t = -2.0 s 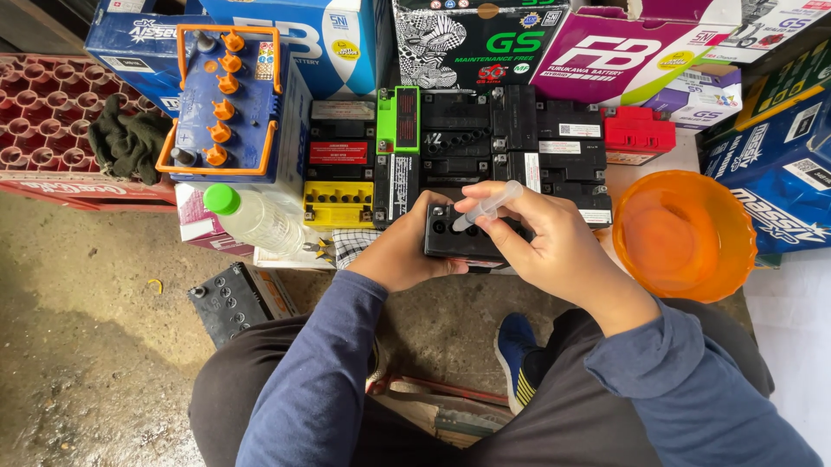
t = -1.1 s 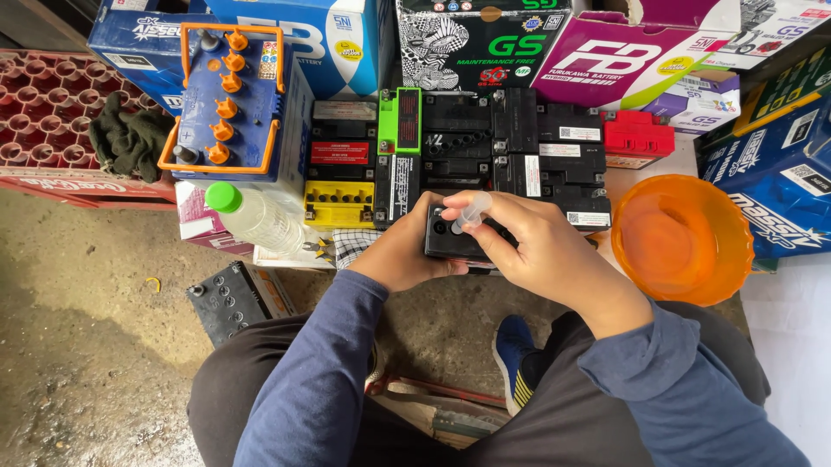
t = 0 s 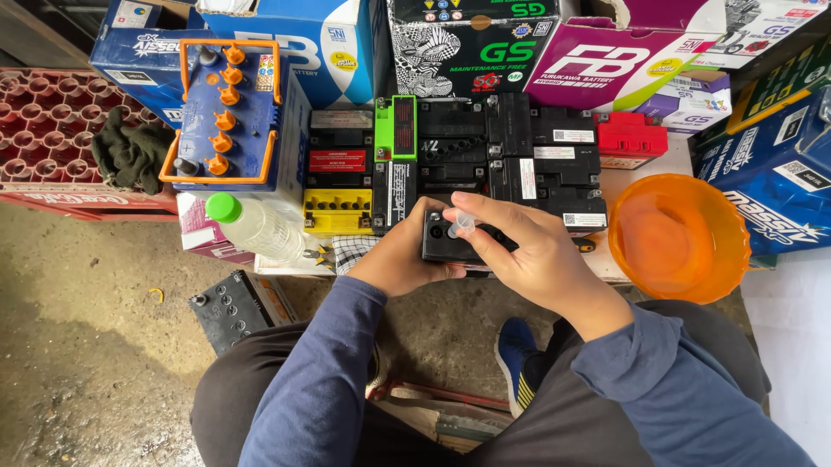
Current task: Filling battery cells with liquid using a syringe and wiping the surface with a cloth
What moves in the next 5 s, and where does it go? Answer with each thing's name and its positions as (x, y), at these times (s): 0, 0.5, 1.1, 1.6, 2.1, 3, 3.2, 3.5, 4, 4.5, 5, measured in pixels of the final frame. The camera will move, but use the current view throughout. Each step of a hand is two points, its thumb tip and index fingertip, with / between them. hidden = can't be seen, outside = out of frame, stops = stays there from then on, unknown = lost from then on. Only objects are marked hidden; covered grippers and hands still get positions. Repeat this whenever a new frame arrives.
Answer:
clear plastic syringe: (461, 224) (462, 227) (462, 228) (493, 212) (596, 218) (683, 254) (671, 249) (661, 248) (656, 243) stops
left hand: (465, 278)/(448, 217) (465, 277)/(449, 216) (460, 280)/(445, 217) (450, 289)/(431, 188) (551, 278)/(563, 221) (638, 292)/(649, 279) (634, 288)/(644, 274) (630, 282)/(641, 267) (628, 281)/(635, 263) stops
right hand: (467, 232)/(453, 191) (467, 230)/(450, 203) (466, 232)/(448, 208) (492, 221)/(495, 194) (601, 237)/(616, 213) (684, 260)/(685, 251) (672, 255)/(672, 247) (662, 254)/(663, 248) (663, 255)/(662, 243) stops

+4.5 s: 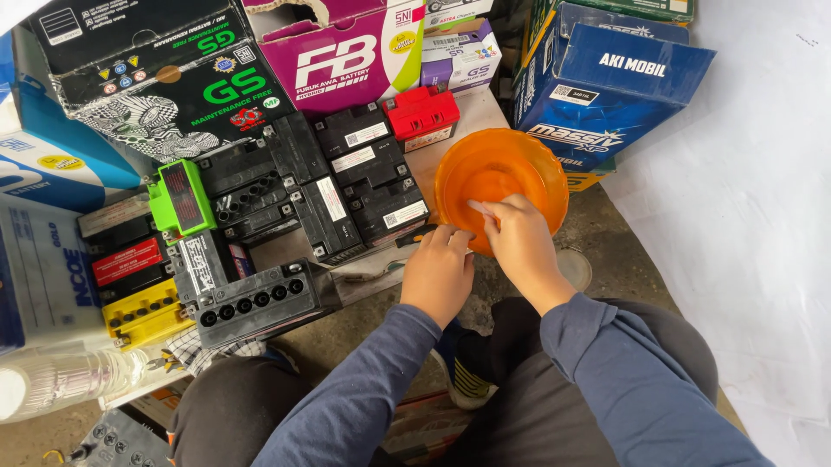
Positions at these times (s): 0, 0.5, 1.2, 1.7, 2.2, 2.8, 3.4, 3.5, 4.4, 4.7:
left hand: (469, 257)/(469, 236) (467, 255)/(468, 233) (467, 264)/(470, 234) stops
right hand: (488, 218)/(485, 204) (489, 219)/(484, 205) (497, 220)/(487, 205) (495, 219)/(487, 205) (519, 219)/(522, 201) (501, 229)/(504, 216) (500, 227)/(499, 221) (500, 226)/(501, 220) (505, 224)/(501, 216) (490, 224)/(486, 219)

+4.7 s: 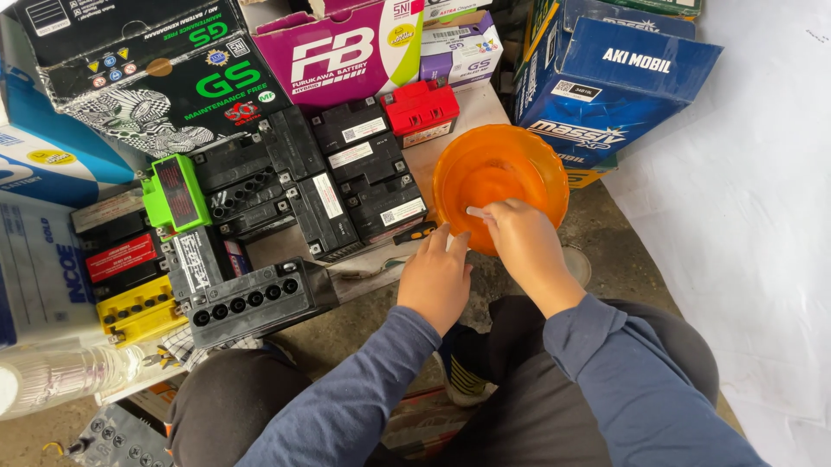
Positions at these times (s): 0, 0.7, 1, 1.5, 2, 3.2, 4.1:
right hand: (491, 222)/(488, 216) (486, 219)/(477, 212) (491, 220)/(478, 210) (496, 221)/(481, 214) (502, 226)/(485, 217) stops

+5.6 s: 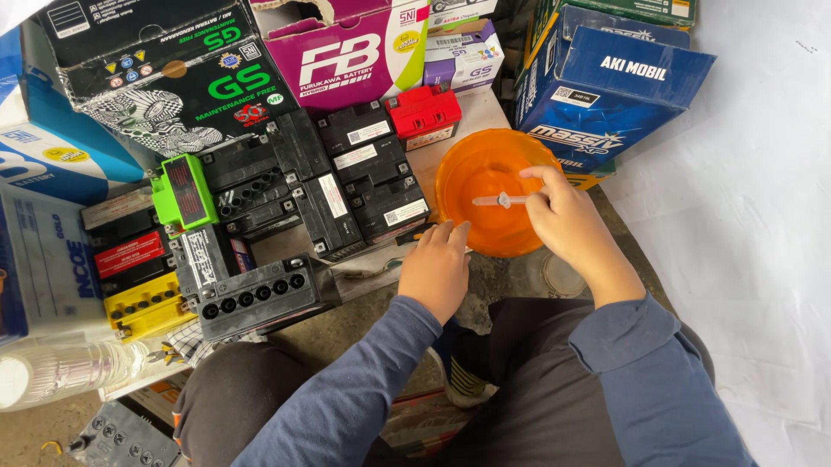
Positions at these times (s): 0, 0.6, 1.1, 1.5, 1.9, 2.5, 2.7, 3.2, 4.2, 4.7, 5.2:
clear plastic syringe: (503, 200) (500, 216) (499, 215) (503, 211) (480, 230) (335, 346) (287, 364) (251, 362) (227, 342) (228, 331) (254, 285)
black and white checkered cloth: (208, 345) (208, 345) (208, 345) (208, 345) (208, 345) (208, 345) (208, 345) (226, 344) (173, 395) (173, 401) (160, 413)
left hand: (466, 255)/(465, 220) (496, 229)/(488, 198) (494, 226)/(490, 200) (491, 224)/(493, 194) (487, 243)/(485, 214) (328, 390)/(278, 351) (152, 392)/(145, 400) (217, 358)/(221, 339) (207, 411)/(163, 371) (198, 408)/(166, 371) (172, 404)/(148, 374)
right hand: (541, 202)/(526, 176) (517, 217)/(501, 174) (519, 213)/(503, 166) (494, 220)/(498, 175) (488, 231)/(479, 198) (345, 354)/(329, 339) (295, 366)/(278, 346) (250, 366)/(251, 353) (218, 362)/(220, 341) (208, 348)/(229, 327) (243, 260)/(243, 230)

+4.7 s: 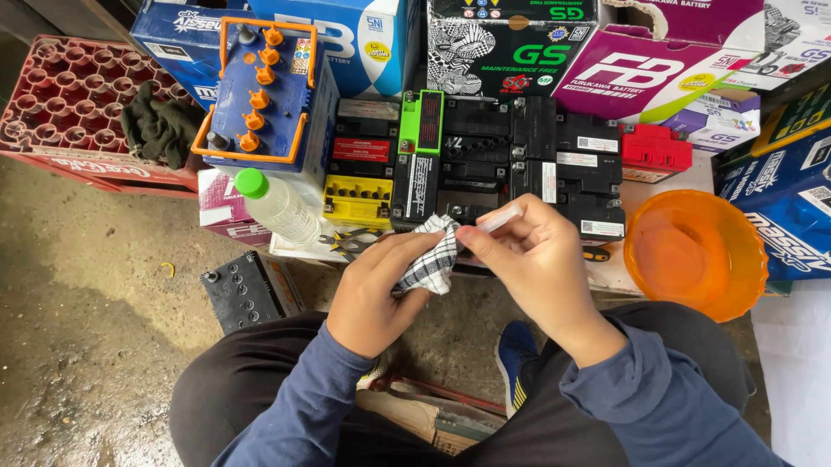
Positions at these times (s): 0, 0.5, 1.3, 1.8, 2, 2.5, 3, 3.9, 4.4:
clear plastic syringe: (480, 228) (528, 202) (535, 200) (527, 203) (525, 202) (520, 205) (517, 206) (523, 210) (527, 210)
black and white checkered cloth: (430, 258) (398, 263) (396, 239) (387, 247) (386, 245) (382, 247) (386, 248) (402, 290) (402, 290)
left hand: (430, 276)/(441, 233) (401, 262)/(402, 229) (409, 256)/(416, 232) (427, 289)/(414, 234) (418, 281)/(421, 242) (427, 290)/(419, 248) (433, 286)/(420, 235) (455, 272)/(451, 214) (455, 271)/(451, 211)
right hand: (463, 233)/(477, 226) (543, 177)/(545, 154) (558, 188)/(552, 147) (543, 197)/(538, 153) (536, 198)/(531, 154) (528, 202)/(522, 158) (528, 203)/(525, 155) (507, 221)/(523, 161) (512, 222)/(522, 174)

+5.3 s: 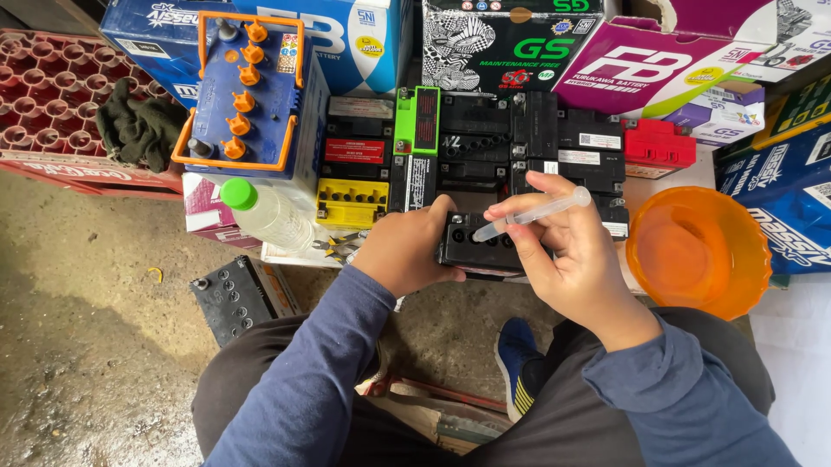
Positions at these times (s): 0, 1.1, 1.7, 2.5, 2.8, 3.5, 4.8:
clear plastic syringe: (528, 215) (527, 214) (509, 223) (503, 218) stops
left hand: (453, 277)/(444, 218) (452, 273)/(445, 217) (453, 274)/(446, 217) (437, 294)/(429, 198) (282, 311)/(296, 278) (296, 381)/(294, 342) (322, 381)/(299, 333)
right hand: (514, 227)/(529, 174) (505, 226)/(531, 177) (498, 234)/(488, 196) (484, 236)/(477, 209) (488, 241)/(474, 210) (484, 247)/(487, 228) (488, 243)/(492, 228)

